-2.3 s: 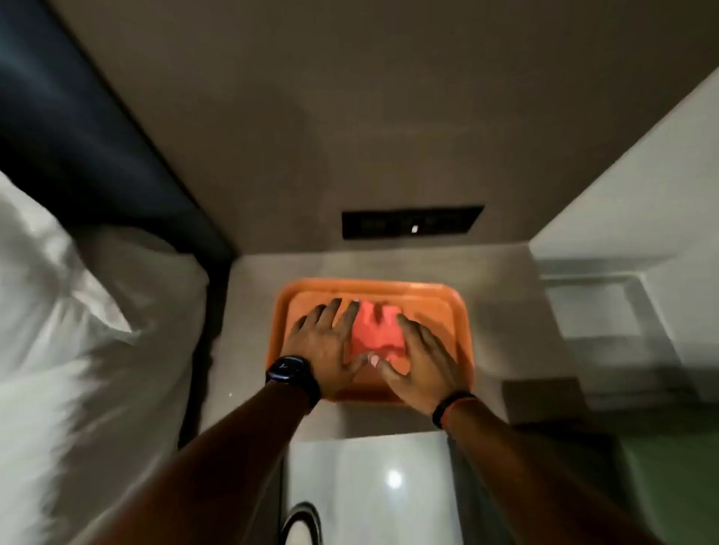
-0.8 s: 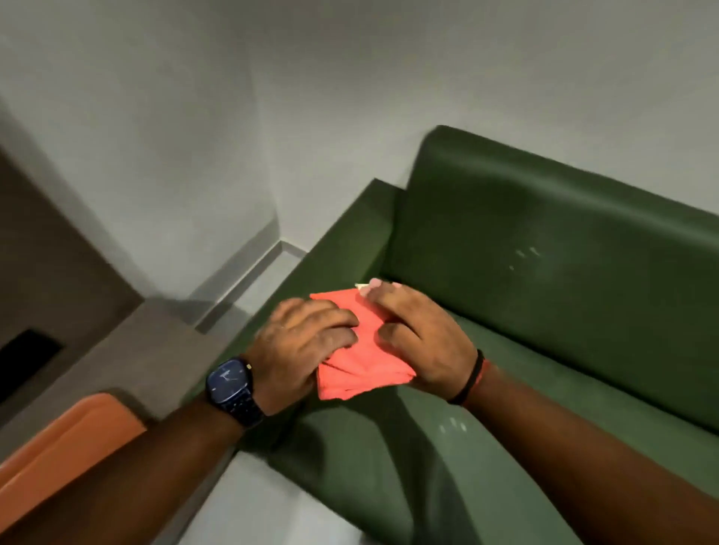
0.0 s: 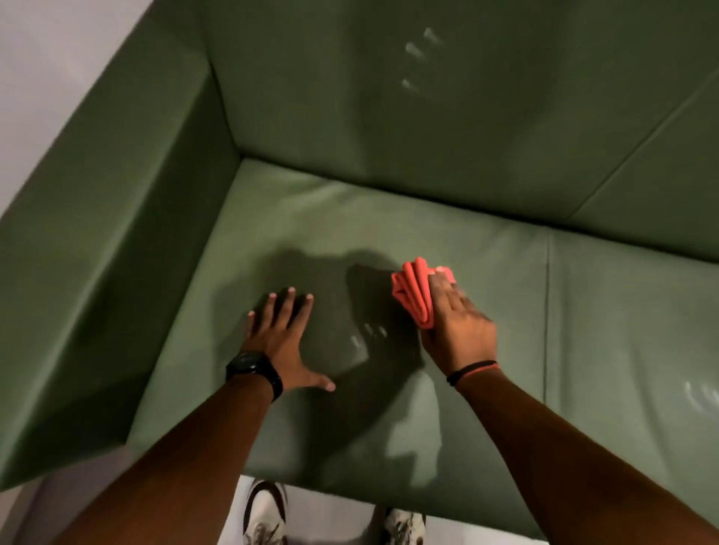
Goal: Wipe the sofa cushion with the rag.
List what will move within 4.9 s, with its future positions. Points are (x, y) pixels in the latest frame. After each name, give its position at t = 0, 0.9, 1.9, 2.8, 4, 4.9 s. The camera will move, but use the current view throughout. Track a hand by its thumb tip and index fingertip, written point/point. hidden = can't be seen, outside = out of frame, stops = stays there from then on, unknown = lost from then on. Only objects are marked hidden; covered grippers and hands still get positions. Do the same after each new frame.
folded coral-red rag: (420, 291) (392, 319) (393, 331) outside (424, 73) (374, 205)
left hand: (332, 387)/(306, 292) (328, 391)/(296, 298) (328, 391)/(296, 300) (353, 68)/outside (350, 62)/outside (337, 273)/(324, 200)
right hand: (425, 314)/(431, 272) (388, 359)/(380, 311) (396, 371)/(382, 323) outside (424, 82)/(401, 69) (367, 225)/(364, 193)

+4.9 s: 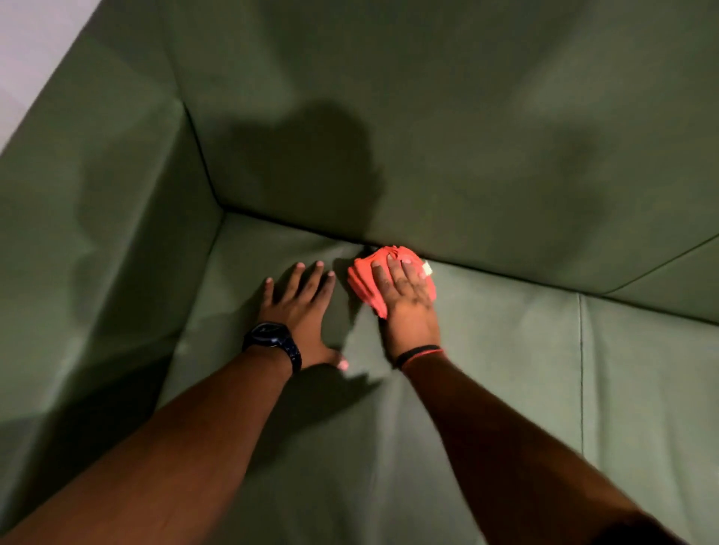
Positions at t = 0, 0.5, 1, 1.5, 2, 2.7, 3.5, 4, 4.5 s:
folded coral-red rag: (390, 279) (396, 281) (378, 275) (392, 290) outside outside outside outside outside
left hand: (347, 365)/(329, 269) (348, 365)/(330, 264) (348, 367)/(313, 262) (340, 372)/(308, 272) outside outside outside outside outside/(690, 414)
right hand: (382, 302)/(378, 264) (397, 306)/(385, 268) (363, 280)/(365, 245) (401, 302)/(378, 269) outside outside outside outside outside

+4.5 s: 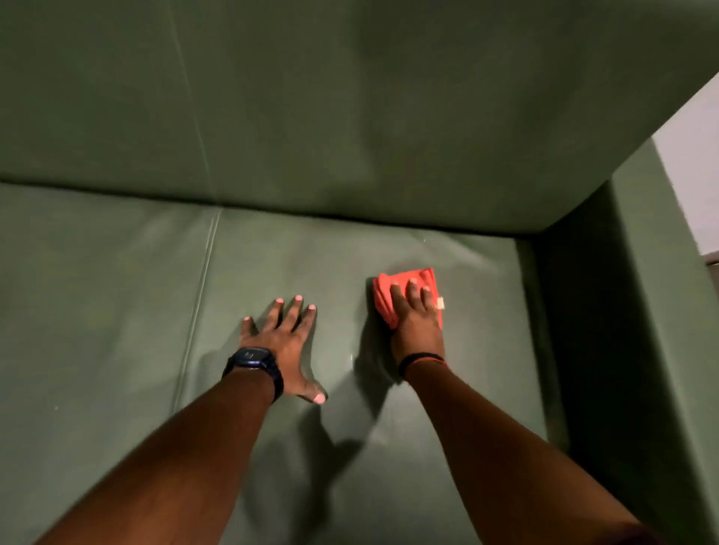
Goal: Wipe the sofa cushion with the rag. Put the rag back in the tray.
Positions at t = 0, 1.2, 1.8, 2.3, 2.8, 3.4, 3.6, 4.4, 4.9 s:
folded coral-red rag: (408, 297) (393, 393) (421, 246) (387, 244) (329, 280) (38, 404) outside outside hidden
left hand: (325, 398)/(311, 301) (318, 419)/(308, 318) (339, 371)/(330, 277) (339, 367)/(330, 273) (263, 410)/(255, 313) outside outside outside unknown
right hand: (403, 316)/(403, 275) (391, 420)/(381, 380) (409, 253)/(418, 227) (388, 257)/(382, 228) (319, 319)/(333, 283) (42, 444)/(26, 400) outside outside unknown

